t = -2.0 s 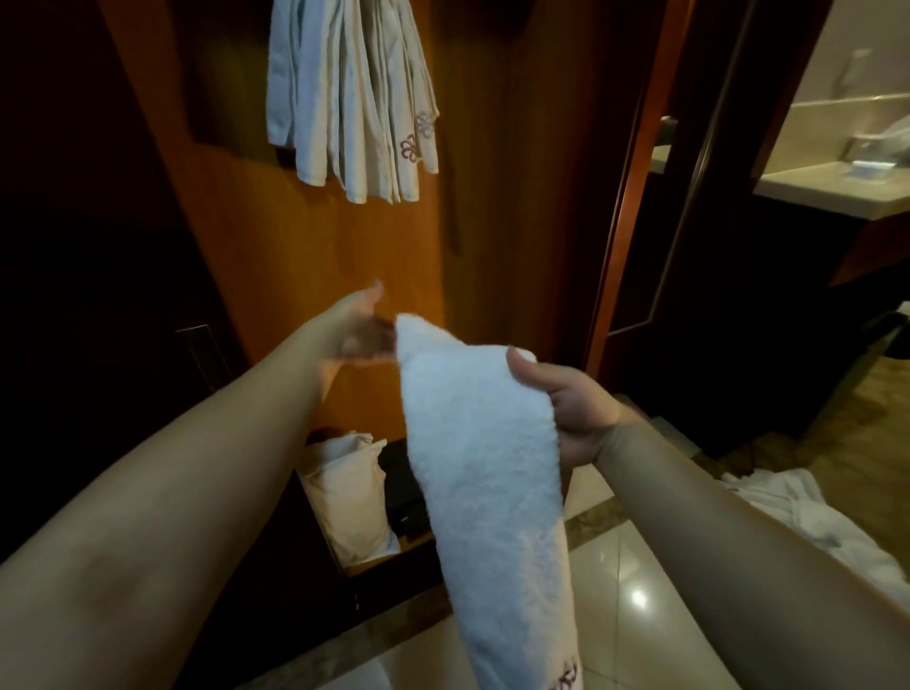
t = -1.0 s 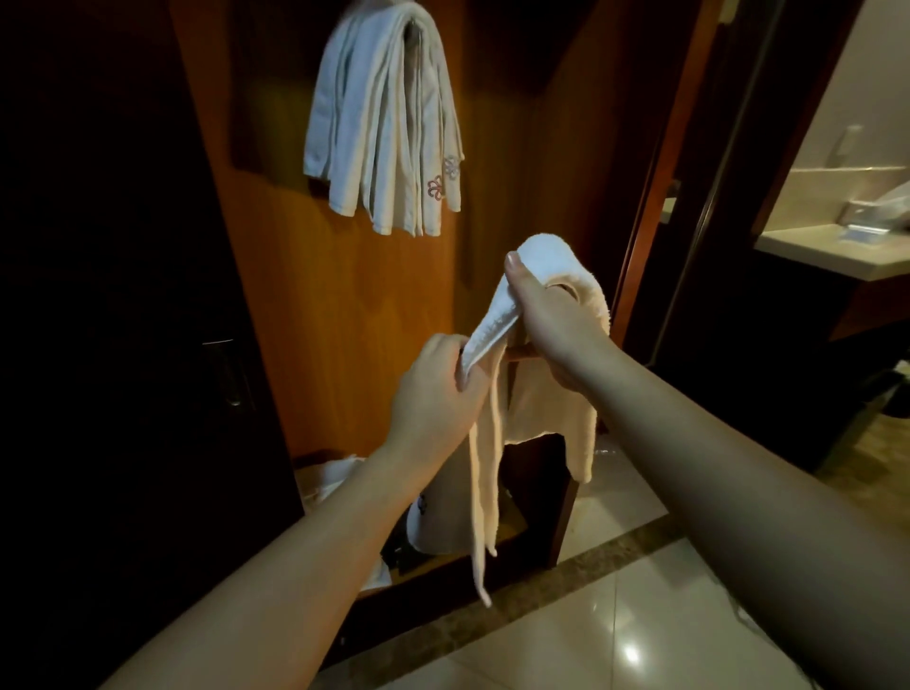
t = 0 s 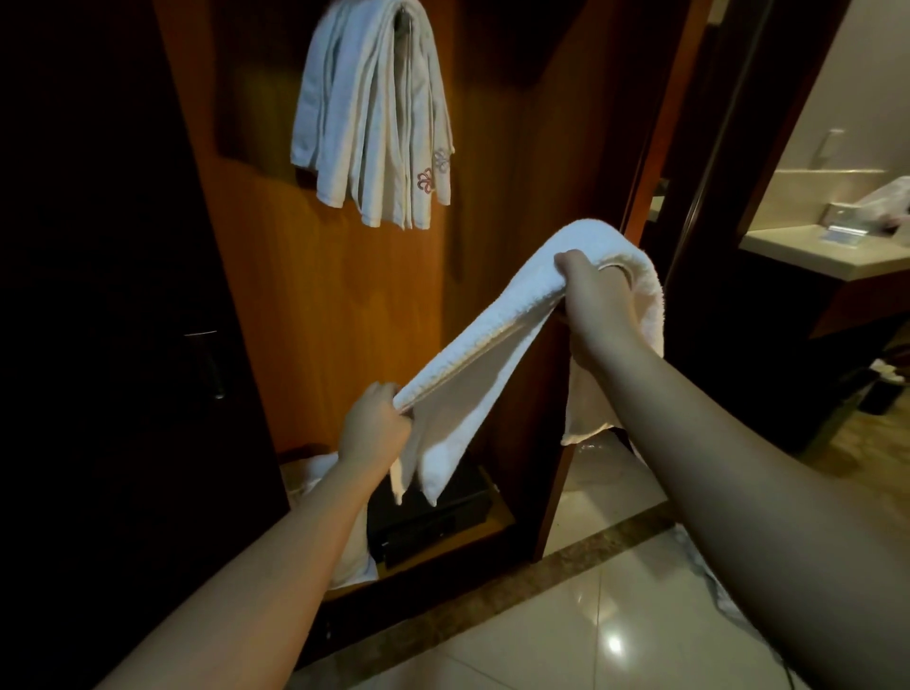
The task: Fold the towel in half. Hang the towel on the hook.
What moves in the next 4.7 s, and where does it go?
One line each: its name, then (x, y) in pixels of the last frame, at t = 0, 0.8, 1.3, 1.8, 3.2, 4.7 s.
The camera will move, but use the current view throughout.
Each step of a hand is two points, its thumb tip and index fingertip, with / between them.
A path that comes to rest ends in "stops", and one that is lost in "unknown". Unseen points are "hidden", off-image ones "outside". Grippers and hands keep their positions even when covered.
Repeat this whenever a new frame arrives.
white towel with purple flower: (537, 282) (508, 254) (510, 232) (488, 219) outside outside
left hand: (402, 408)/(404, 402) (439, 463)/(425, 427) (450, 343)/(500, 352) (418, 245)/(448, 258) outside outside
right hand: (559, 252)/(559, 270) (535, 232)/(540, 242) (520, 208)/(519, 221) (517, 188)/(524, 205) outside outside

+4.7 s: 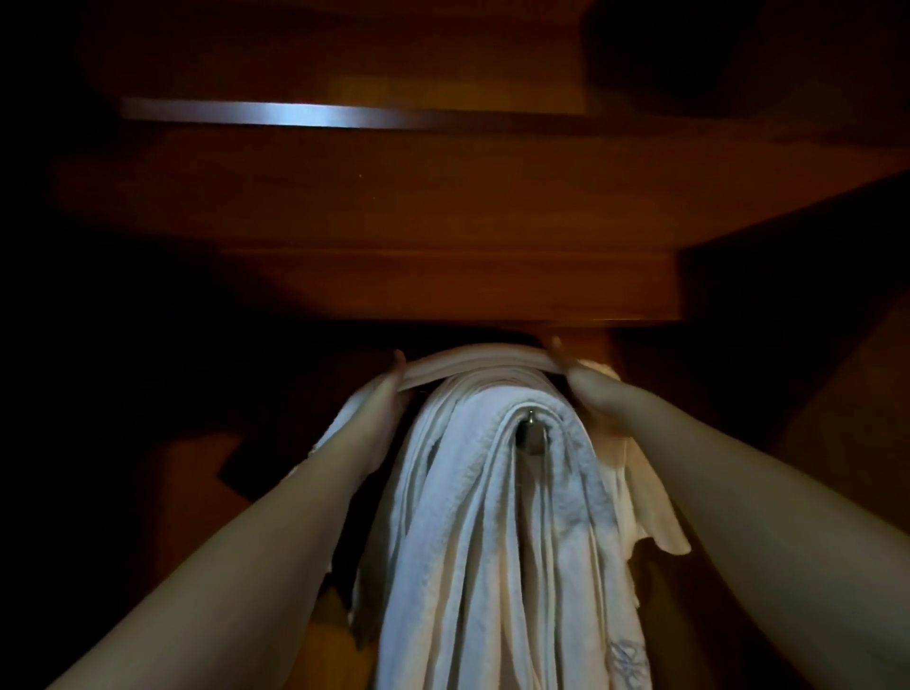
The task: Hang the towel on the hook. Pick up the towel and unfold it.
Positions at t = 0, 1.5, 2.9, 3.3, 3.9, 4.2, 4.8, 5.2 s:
left hand: (402, 352)/(427, 370) outside unknown
right hand: (545, 331)/(536, 364) outside unknown

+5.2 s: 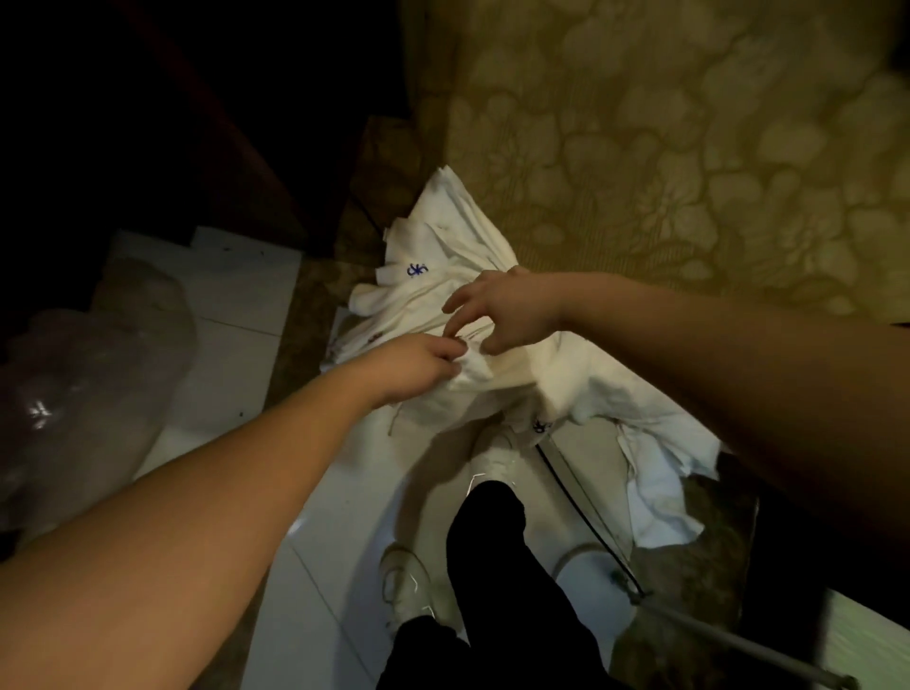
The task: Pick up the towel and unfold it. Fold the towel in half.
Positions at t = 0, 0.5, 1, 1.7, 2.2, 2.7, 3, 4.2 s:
white towel with red flower: (498, 367) (394, 445) outside hidden hidden hidden hidden hidden
left hand: (460, 367)/(471, 366) (220, 494)/(225, 566) unknown
right hand: (478, 348)/(440, 336) (420, 430)/(437, 389) unknown

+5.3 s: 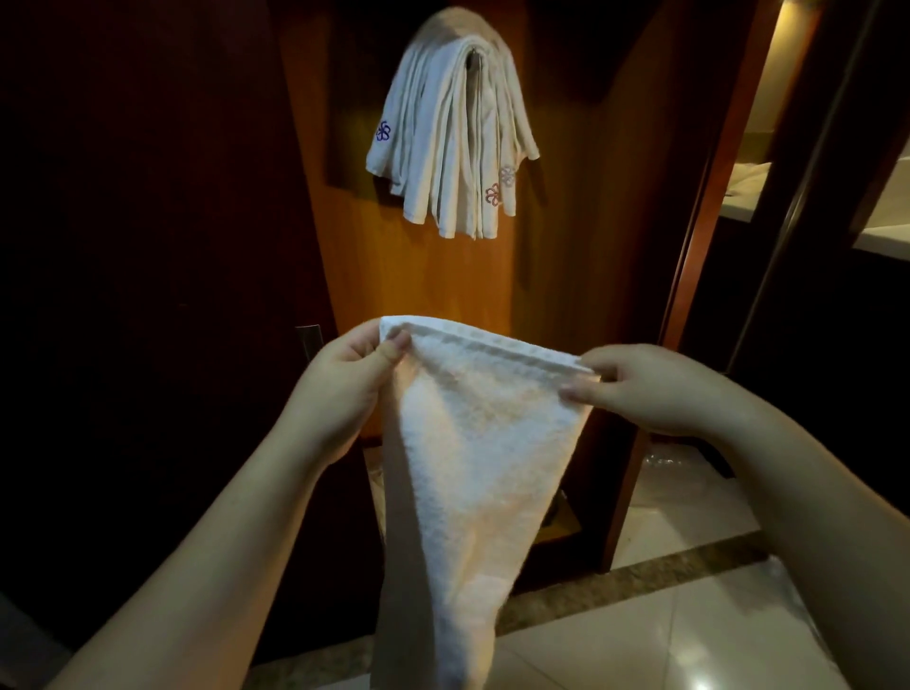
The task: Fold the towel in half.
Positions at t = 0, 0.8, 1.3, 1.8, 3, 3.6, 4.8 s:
white towel with red flower: (466, 491) (498, 475) (504, 517) (518, 537) (504, 578) (521, 612) (540, 535)
left hand: (407, 324)/(429, 325) (390, 312)/(415, 313) (417, 354)/(441, 359) (431, 400)/(452, 408) (452, 460)/(463, 463) (513, 476)/(515, 456) (515, 416)/(519, 382)
right hand: (554, 385)/(563, 393) (614, 306)/(588, 313) (593, 373)/(551, 374) (571, 388)/(534, 393) (568, 459)/(531, 462) (524, 475)/(509, 469) (538, 407)/(539, 356)

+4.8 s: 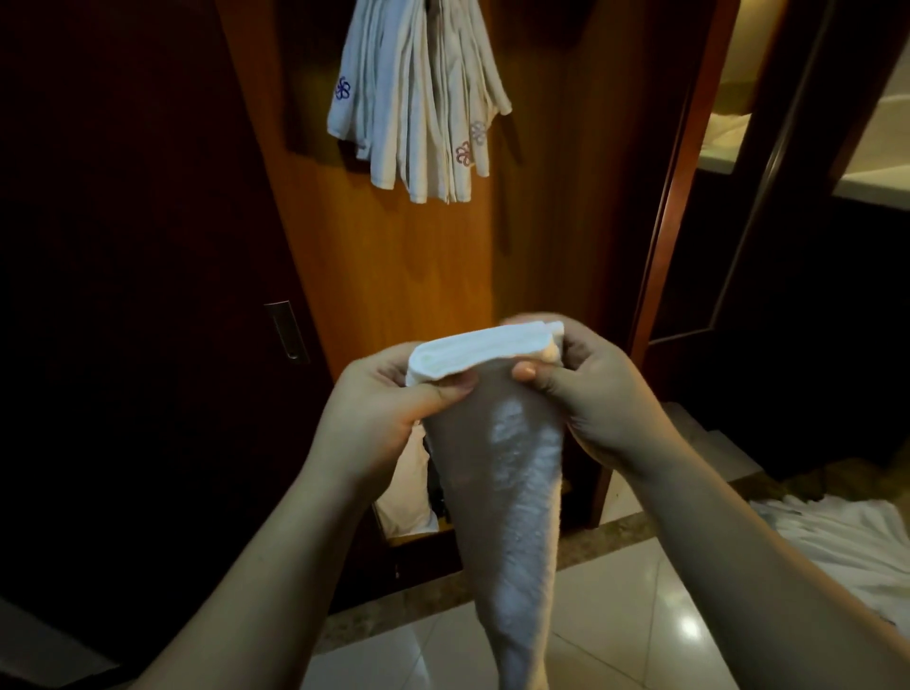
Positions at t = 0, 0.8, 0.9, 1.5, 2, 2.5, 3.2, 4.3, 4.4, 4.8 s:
white towel with red flower: (505, 498) (466, 448) (452, 438) (446, 403) (478, 378) (478, 401) (455, 450) (494, 235) (499, 222) (536, 246)
left hand: (476, 378)/(479, 343) (449, 267)/(450, 263) (431, 250)/(428, 252) (421, 197)/(413, 200) (404, 148)/(408, 151) (431, 173)/(423, 178) (412, 244)/(393, 255) (508, 396)/(450, 353) (479, 374)/(447, 344) (409, 375)/(399, 383)
right hand: (501, 367)/(500, 314) (493, 355)/(449, 387) (512, 354)/(446, 391) (463, 382)/(471, 380) (540, 329)/(523, 346) (479, 426)/(461, 418) (474, 481)/(437, 490) (535, 147)/(495, 178) (531, 132)/(494, 166) (600, 126)/(584, 169)

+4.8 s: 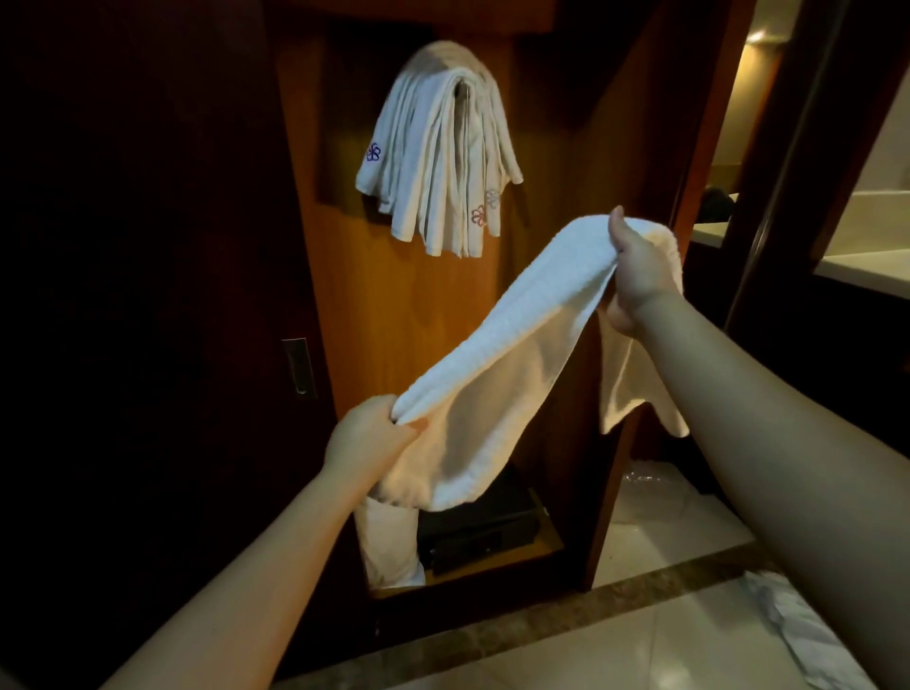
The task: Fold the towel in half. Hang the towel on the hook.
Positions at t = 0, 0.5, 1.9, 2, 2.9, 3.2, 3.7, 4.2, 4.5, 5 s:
white towel with red flower: (547, 306) (531, 329) (494, 361) (491, 365) (507, 339) (484, 292) (420, 196) (403, 147) (425, 110) (458, 43)
left hand: (422, 418)/(412, 425) (350, 429)/(355, 422) (299, 394)/(312, 384) (293, 404)/(308, 392) (379, 533)/(359, 495) (394, 493)/(383, 478) (425, 243)/(469, 241) (338, 144)/(372, 169) (367, 91)/(394, 117) (418, 17)/(432, 51)
right hand: (609, 209)/(592, 242) (608, 257)/(591, 278) (620, 326)/(596, 320) (617, 329)/(596, 323) (592, 302)/(562, 304) (548, 240)/(500, 251) (456, 123)/(437, 162) (444, 120)/(449, 150) (473, 89)/(467, 121) (492, 11)/(498, 38)

